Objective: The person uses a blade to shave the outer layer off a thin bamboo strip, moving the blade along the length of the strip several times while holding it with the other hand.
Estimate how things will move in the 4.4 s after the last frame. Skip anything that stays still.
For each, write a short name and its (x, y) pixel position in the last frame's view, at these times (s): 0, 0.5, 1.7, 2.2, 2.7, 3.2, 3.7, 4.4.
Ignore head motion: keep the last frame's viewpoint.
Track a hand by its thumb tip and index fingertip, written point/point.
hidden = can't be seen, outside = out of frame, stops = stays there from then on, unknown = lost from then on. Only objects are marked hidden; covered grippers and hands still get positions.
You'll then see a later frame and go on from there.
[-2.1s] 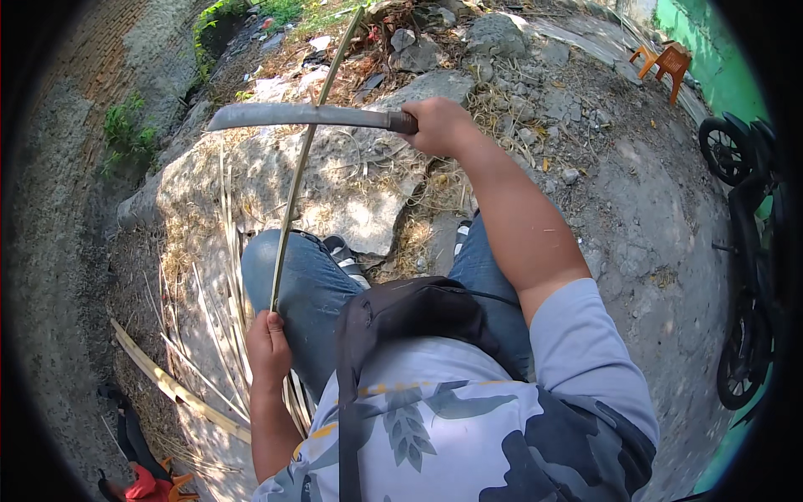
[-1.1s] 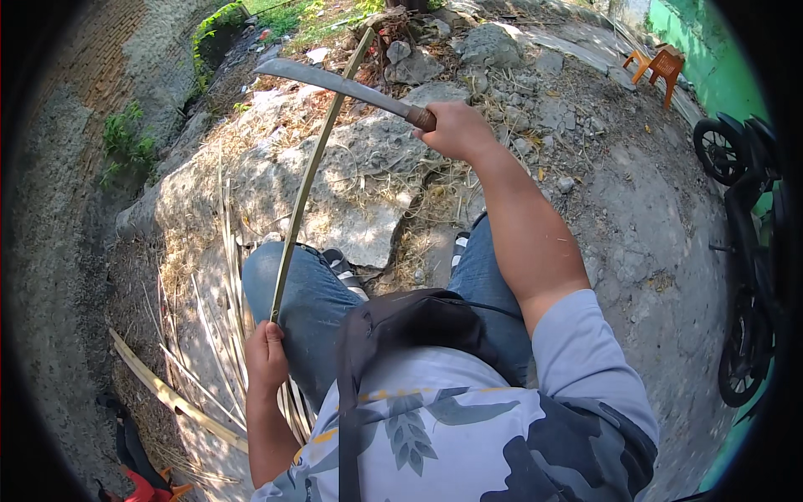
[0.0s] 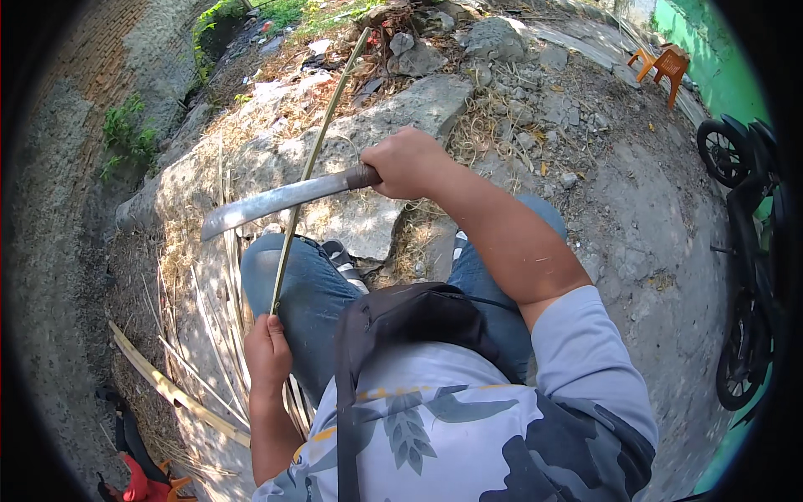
machete with a brown wooden handle: (296, 193) (304, 176) (321, 101) (291, 238) (315, 119) (350, 62) (475, 31) (308, 140)
long thin bamboo strip: (307, 169) (305, 171) (300, 162) (305, 170) (300, 167) (304, 157) (315, 149) (315, 165)
right hand: (375, 179)/(385, 169) (391, 166)/(391, 159) (407, 139)/(411, 130) (372, 192)/(369, 186) (408, 144)/(410, 134) (424, 119)/(429, 112) (448, 84)/(456, 91) (400, 160)/(394, 152)

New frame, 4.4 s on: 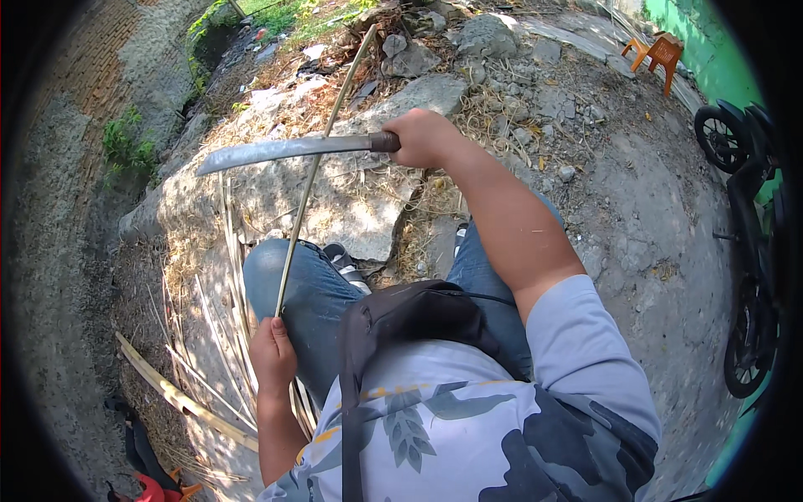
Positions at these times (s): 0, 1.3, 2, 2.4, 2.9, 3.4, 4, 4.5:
machete with a brown wooden handle: (304, 146) (297, 225) (299, 235) (323, 133) (302, 236) (317, 151) (346, 107) (309, 201)
long thin bamboo strip: (312, 169) (311, 180) (319, 186) (321, 183) (321, 185) (312, 180) (316, 176) (316, 185)
right hand: (395, 161)/(389, 153) (381, 184)/(374, 177) (376, 195)/(372, 191) (404, 152)/(402, 144) (381, 195)/(376, 189) (399, 162)/(402, 154) (426, 132)/(433, 124) (388, 183)/(386, 175)

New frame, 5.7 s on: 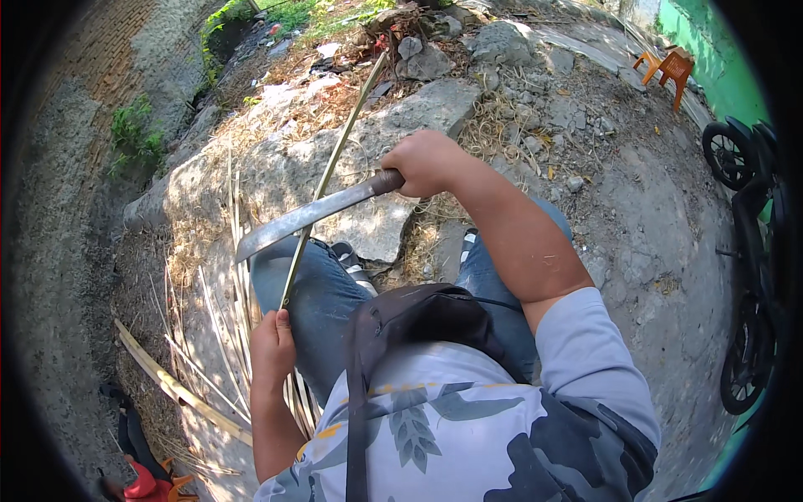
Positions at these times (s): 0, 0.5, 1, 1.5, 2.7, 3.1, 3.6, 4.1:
machete with a brown wooden handle: (321, 208) (352, 131) (322, 186) (356, 120) (334, 182) (386, 87) (352, 133) (397, 72)
right hand: (406, 184)/(402, 174) (422, 158)/(431, 147) (404, 185)/(408, 174) (430, 155)/(430, 146) (421, 166)/(416, 157) (455, 131)/(455, 123) (445, 144)/(440, 135) (456, 127)/(454, 122)

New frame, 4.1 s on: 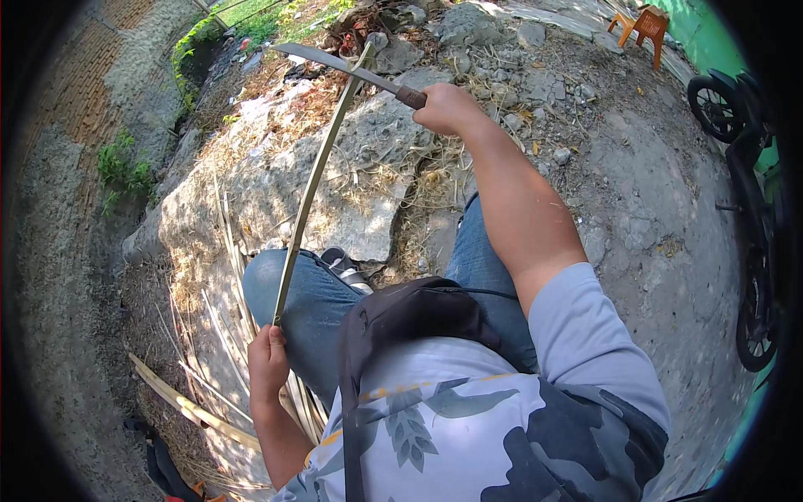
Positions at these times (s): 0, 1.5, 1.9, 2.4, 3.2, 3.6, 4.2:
machete with a brown wooden handle: (356, 70) (302, 202) (360, 55) (303, 149) (410, 27) (259, 213) (262, 220)
long thin bamboo strip: (314, 181) (311, 178) (290, 184) (280, 225) (253, 185) (266, 160) (264, 165)
left hand: (274, 324)/(281, 343) (267, 324)/(276, 345) (248, 353)/(257, 374) (237, 389)/(250, 409) (258, 357)/(262, 365) (251, 318)/(268, 332) (262, 311)/(277, 326)
right hand: (424, 116)/(423, 111) (379, 169)/(377, 160) (426, 111)/(427, 104) (395, 130)/(392, 124) (421, 86)/(429, 85) (352, 173)/(351, 163) (355, 184)/(353, 175)

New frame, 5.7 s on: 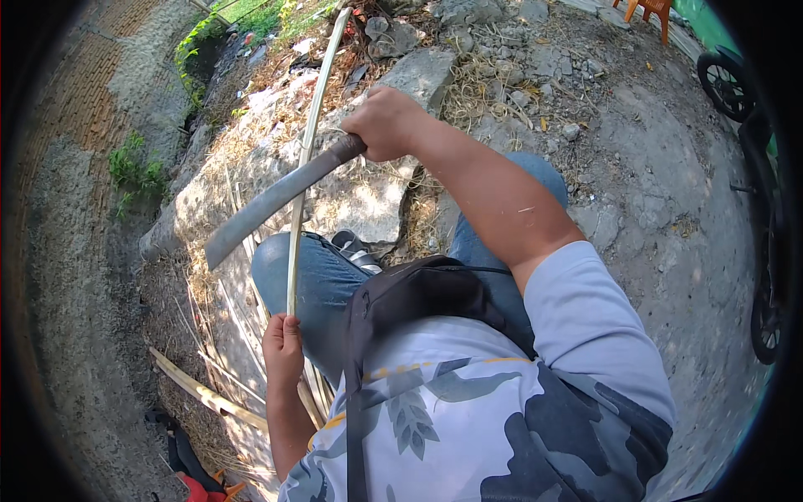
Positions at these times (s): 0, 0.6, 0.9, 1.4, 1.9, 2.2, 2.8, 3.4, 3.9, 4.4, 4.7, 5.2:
machete with a brown wooden handle: (286, 188) (276, 223) (291, 144) (281, 218) (280, 213) (292, 135) (279, 191) (288, 138) (302, 113) (287, 214) (301, 113) (276, 207)
long thin bamboo strip: (305, 157) (292, 158) (299, 171) (277, 161) (296, 165) (289, 186) (287, 171) (293, 186) (301, 190) (296, 182) (292, 197) (280, 181)
left hand: (291, 314)/(300, 322) (292, 306)/(302, 313) (282, 327)/(291, 333) (277, 320)/(291, 330) (290, 317)/(302, 328) (274, 343)/(288, 356) (284, 327)/(297, 343) (286, 336)/(298, 350) (283, 343)/(289, 355) (281, 329)/(295, 341) (262, 354)/(275, 371) (276, 330)/(290, 343)
right hand: (370, 146)/(367, 141) (357, 176)/(350, 173) (384, 136)/(382, 132) (358, 166)/(353, 164) (360, 173)/(357, 169) (385, 132)/(380, 126) (364, 162)/(359, 154) (376, 149)/(375, 141) (390, 124)/(385, 116) (366, 174)/(360, 169) (392, 120)/(386, 116) (360, 177)/(355, 170)

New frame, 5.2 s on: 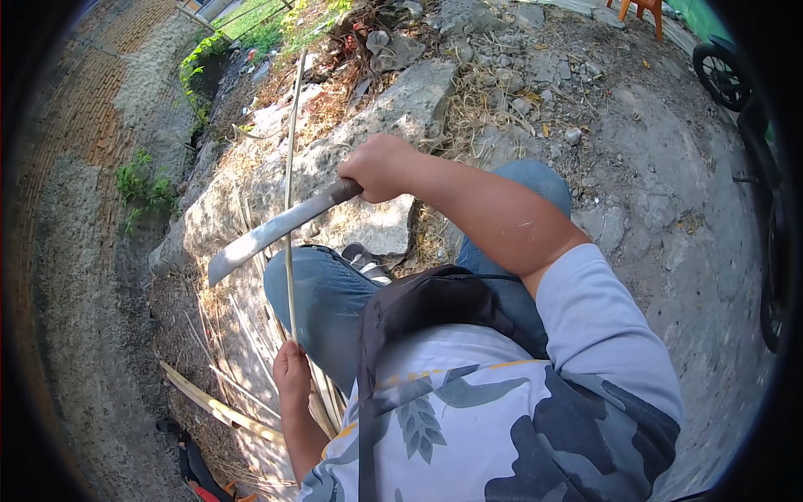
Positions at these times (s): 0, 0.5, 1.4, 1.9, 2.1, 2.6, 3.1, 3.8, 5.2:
machete with a brown wooden handle: (286, 221) (319, 123) (325, 108) (295, 208) (305, 223) (324, 109) (309, 192) (309, 195) (347, 82)
long thin bamboo strip: (289, 196) (300, 223) (296, 219) (279, 200) (298, 205) (293, 221) (306, 220) (324, 226) (325, 201)
left hand: (289, 342)/(303, 354) (278, 366)/(288, 381) (274, 362)/(284, 378) (280, 344)/(293, 358) (284, 352)/(294, 367) (284, 368)/(293, 383) (292, 358)/(294, 374) (303, 367)/(311, 384) (309, 350)/(320, 365)
right hand: (367, 190)/(362, 183) (402, 136)/(396, 128) (405, 122)/(406, 120) (381, 177)/(375, 172) (378, 172)/(372, 168) (389, 149)/(390, 143) (389, 163)/(379, 160) (391, 171)/(382, 166) (421, 114)/(418, 108)

